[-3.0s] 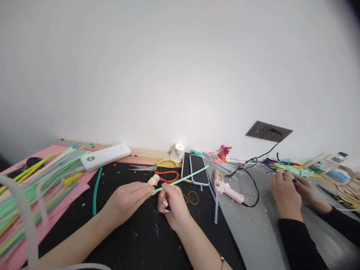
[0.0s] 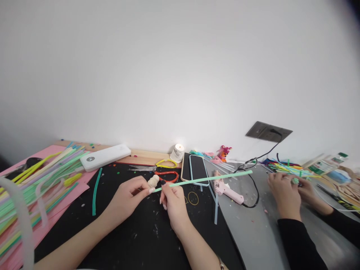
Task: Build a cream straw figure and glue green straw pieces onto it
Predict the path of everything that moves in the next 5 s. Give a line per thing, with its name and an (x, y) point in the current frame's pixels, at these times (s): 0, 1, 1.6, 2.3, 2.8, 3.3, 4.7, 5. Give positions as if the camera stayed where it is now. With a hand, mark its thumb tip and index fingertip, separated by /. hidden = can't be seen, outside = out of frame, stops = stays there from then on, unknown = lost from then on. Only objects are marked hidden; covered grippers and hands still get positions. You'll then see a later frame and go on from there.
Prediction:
light green pipe-cleaner straw: (198, 181) (181, 177) (179, 180) (183, 186) (189, 179) (191, 181) (187, 186) (190, 185)
left hand: (152, 189)/(146, 199) (155, 197)/(156, 199) (147, 195)/(155, 195) (148, 180)/(149, 183) (155, 201)/(147, 211) (156, 197)/(157, 191) (149, 181)/(150, 183) (152, 186)/(147, 194)
right hand: (164, 183)/(162, 204) (166, 181)/(168, 199) (163, 183)/(164, 199) (160, 184)/(160, 199) (164, 183)/(167, 203) (166, 179)/(167, 197) (162, 180)/(156, 198) (163, 182)/(160, 200)

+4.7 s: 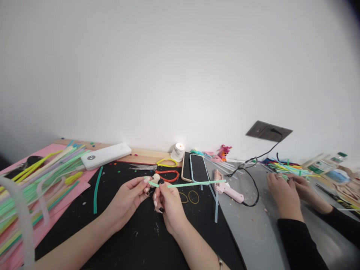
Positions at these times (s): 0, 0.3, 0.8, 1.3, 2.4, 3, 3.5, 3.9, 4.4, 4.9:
light green pipe-cleaner straw: (188, 184) (191, 184) (185, 173) (186, 185) (186, 178) (176, 172) (171, 172) (181, 178) (180, 178) (163, 176)
left hand: (150, 179)/(151, 182) (152, 184)/(147, 193) (156, 204)/(146, 211) (155, 187)/(155, 186) (157, 193)/(156, 191) (157, 197)/(150, 208) (160, 207)/(153, 214) (154, 187)/(155, 184) (153, 186)/(149, 196) (156, 210)/(145, 220)
right hand: (163, 179)/(157, 197) (164, 181)/(160, 198) (157, 190)/(162, 204) (164, 178)/(158, 194) (167, 178)/(164, 195) (161, 184)/(166, 201) (162, 185)/(171, 199) (169, 177)/(164, 193) (166, 181)/(164, 199) (156, 195)/(163, 208)

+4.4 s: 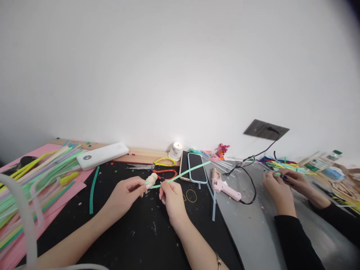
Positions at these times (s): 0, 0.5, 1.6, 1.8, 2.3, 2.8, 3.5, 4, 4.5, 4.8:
light green pipe-cleaner straw: (177, 177) (160, 175) (174, 175) (166, 172) (175, 178) (165, 183) (173, 179) (168, 205) (177, 177) (177, 176)
left hand: (150, 185)/(145, 196) (153, 209)/(142, 219) (153, 193)/(145, 204) (153, 203)/(143, 213) (154, 189)/(151, 190) (147, 180)/(146, 185) (150, 188)/(154, 190) (145, 179)/(145, 174) (151, 187)/(149, 186) (154, 194)/(154, 195)
right hand: (163, 181)/(161, 198) (153, 194)/(159, 207) (159, 185)/(163, 201) (156, 190)/(162, 203) (167, 176)/(162, 192) (154, 186)/(151, 204) (162, 182)/(163, 199) (156, 191)/(158, 203) (173, 176)/(174, 187) (176, 174)/(177, 187)

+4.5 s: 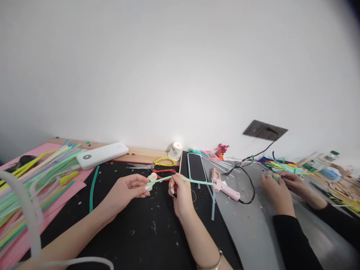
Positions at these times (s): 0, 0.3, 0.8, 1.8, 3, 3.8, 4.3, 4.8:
light green pipe-cleaner straw: (177, 176) (177, 176) (176, 176) (166, 169) (166, 163) (173, 168) stops
pink hot glue gun: (220, 186) (220, 186) (220, 186) (219, 184) (204, 181) (175, 184) stops
left hand: (151, 187)/(149, 185) (154, 194)/(154, 195) (154, 193)/(151, 196) (140, 178)/(140, 175) (143, 177)/(142, 176) (150, 183)/(148, 183) stops
right hand: (173, 176)/(174, 187) (176, 174)/(177, 186) (179, 172)/(179, 183) (228, 193)/(223, 179) (201, 192)/(194, 186) (172, 194)/(169, 187) (172, 194)/(169, 189) (172, 194)/(169, 185)

